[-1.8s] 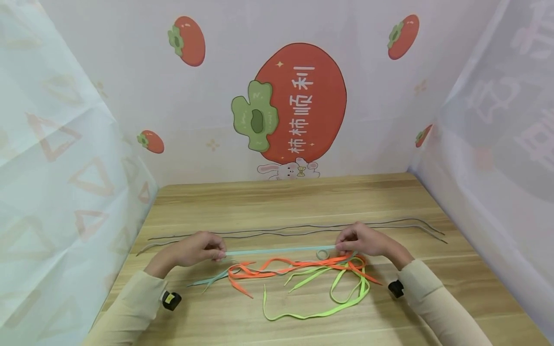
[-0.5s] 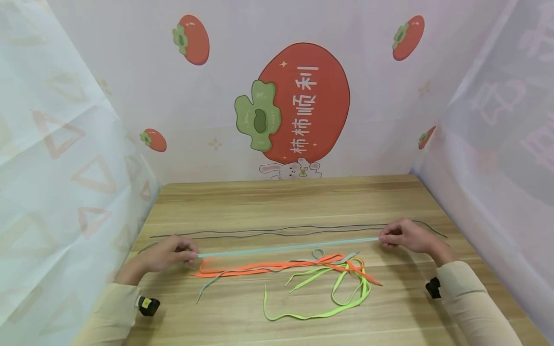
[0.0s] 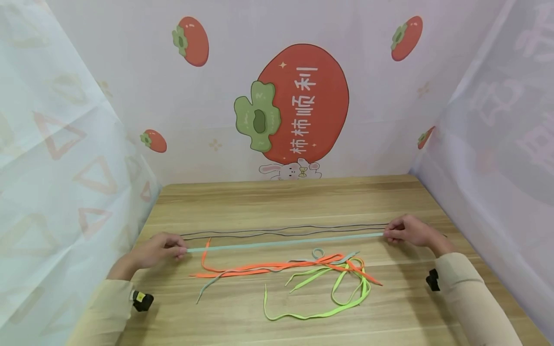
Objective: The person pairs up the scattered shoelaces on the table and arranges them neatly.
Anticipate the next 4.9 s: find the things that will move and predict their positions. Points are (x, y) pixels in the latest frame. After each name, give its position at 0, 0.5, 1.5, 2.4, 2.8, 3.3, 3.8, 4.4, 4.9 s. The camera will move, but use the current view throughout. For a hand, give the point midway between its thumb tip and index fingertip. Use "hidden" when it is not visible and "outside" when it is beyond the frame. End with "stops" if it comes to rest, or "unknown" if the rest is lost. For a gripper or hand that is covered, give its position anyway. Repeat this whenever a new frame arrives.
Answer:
light blue shoelace: (286, 242) (286, 232) (288, 220) stops
light blue shoelace: (301, 261) (301, 261) (301, 261) (301, 261) (301, 261) (301, 261) (310, 256) (305, 247) (296, 237)
left hand: (180, 253) (184, 240) (194, 225) (207, 223) (235, 233) (266, 242) (287, 251) (297, 244) (289, 241)
right hand: (382, 237) (380, 230) (374, 219) (366, 217) (337, 232) (316, 253) (308, 250) (298, 244) (299, 239)

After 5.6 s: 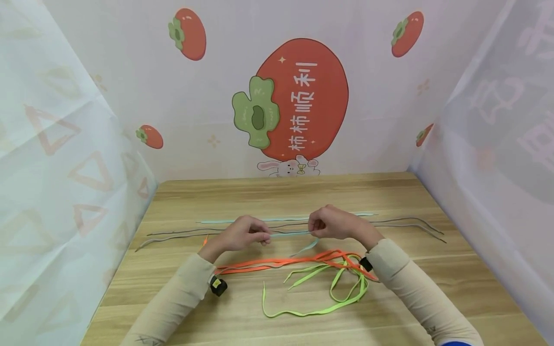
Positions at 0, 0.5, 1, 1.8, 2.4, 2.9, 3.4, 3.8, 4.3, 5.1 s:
light blue shoelace: (290, 234) (287, 235) (288, 236) (292, 234) (288, 231) (285, 229) (283, 227) (284, 225) (285, 224) (285, 216)
left hand: (266, 239) (249, 242) (234, 243) (210, 244) (196, 239) (188, 235) (184, 234) (180, 232) (177, 230) (179, 223)
right hand: (309, 235) (317, 238) (326, 237) (341, 233) (349, 229) (360, 227) (372, 227) (381, 226) (384, 222) (384, 215)

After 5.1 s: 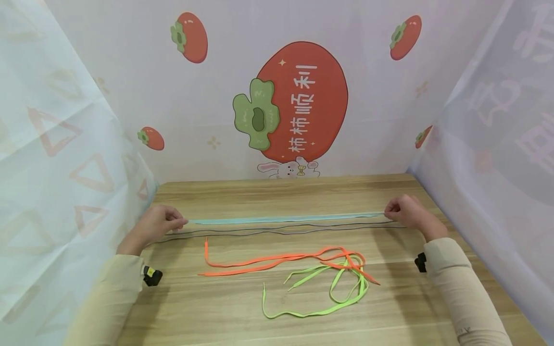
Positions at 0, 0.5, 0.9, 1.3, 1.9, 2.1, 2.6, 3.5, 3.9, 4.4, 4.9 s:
left hand: (179, 224) (184, 220) (188, 217) (191, 217) (195, 218) (196, 218) (192, 215) (231, 228) (252, 240) (272, 254) (282, 261)
right hand: (384, 216) (382, 212) (380, 211) (376, 214) (370, 214) (369, 214) (373, 212) (331, 232) (315, 251) (307, 261) (299, 264)

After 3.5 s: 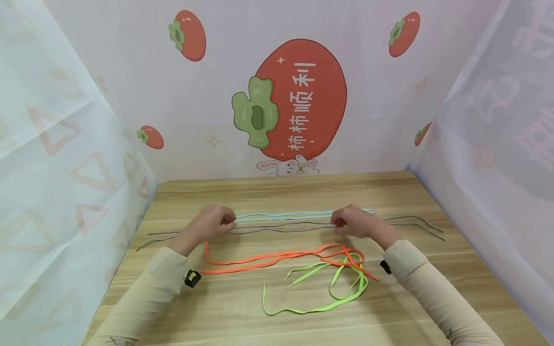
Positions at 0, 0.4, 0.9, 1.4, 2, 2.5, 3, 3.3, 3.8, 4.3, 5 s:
left hand: (231, 226) (252, 238) (272, 252) (281, 259) (283, 265) (273, 263) (262, 264) (253, 266) (238, 266) (231, 266) (217, 269)
right hand: (330, 230) (314, 248) (307, 258) (298, 262) (289, 260) (293, 255) (308, 253) (318, 251) (334, 249) (350, 246) (364, 242)

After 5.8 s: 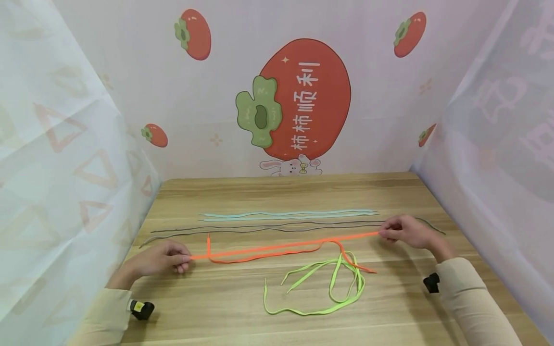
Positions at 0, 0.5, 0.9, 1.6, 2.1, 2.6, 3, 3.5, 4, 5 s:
orange shoelace: (286, 245) (283, 242) (283, 232) (287, 213) (288, 207) stops
left hand: (183, 263) (170, 259) (173, 244) (183, 219) (189, 211) (190, 211) (193, 211) (191, 208) (207, 215) (261, 239)
right hand: (379, 236) (387, 233) (385, 226) (382, 211) (379, 208) (374, 208) (372, 207) (366, 208) (348, 222) (322, 242)

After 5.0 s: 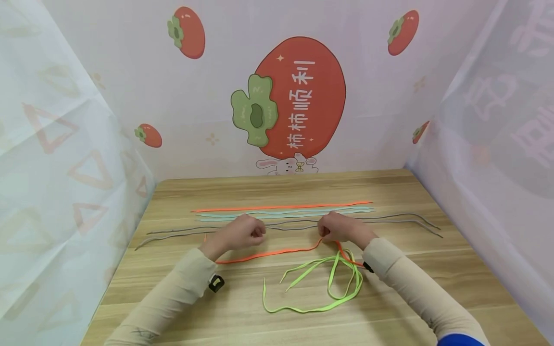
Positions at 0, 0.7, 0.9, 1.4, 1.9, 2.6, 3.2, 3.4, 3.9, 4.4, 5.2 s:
left hand: (259, 238) (286, 249) (293, 253) (298, 260) (294, 260) (273, 262) (259, 263) (258, 264) (246, 266) (219, 271) (184, 272)
right hand: (320, 240) (314, 246) (312, 248) (307, 251) (304, 255) (317, 255) (329, 252) (331, 252) (342, 248) (358, 246) (376, 241)

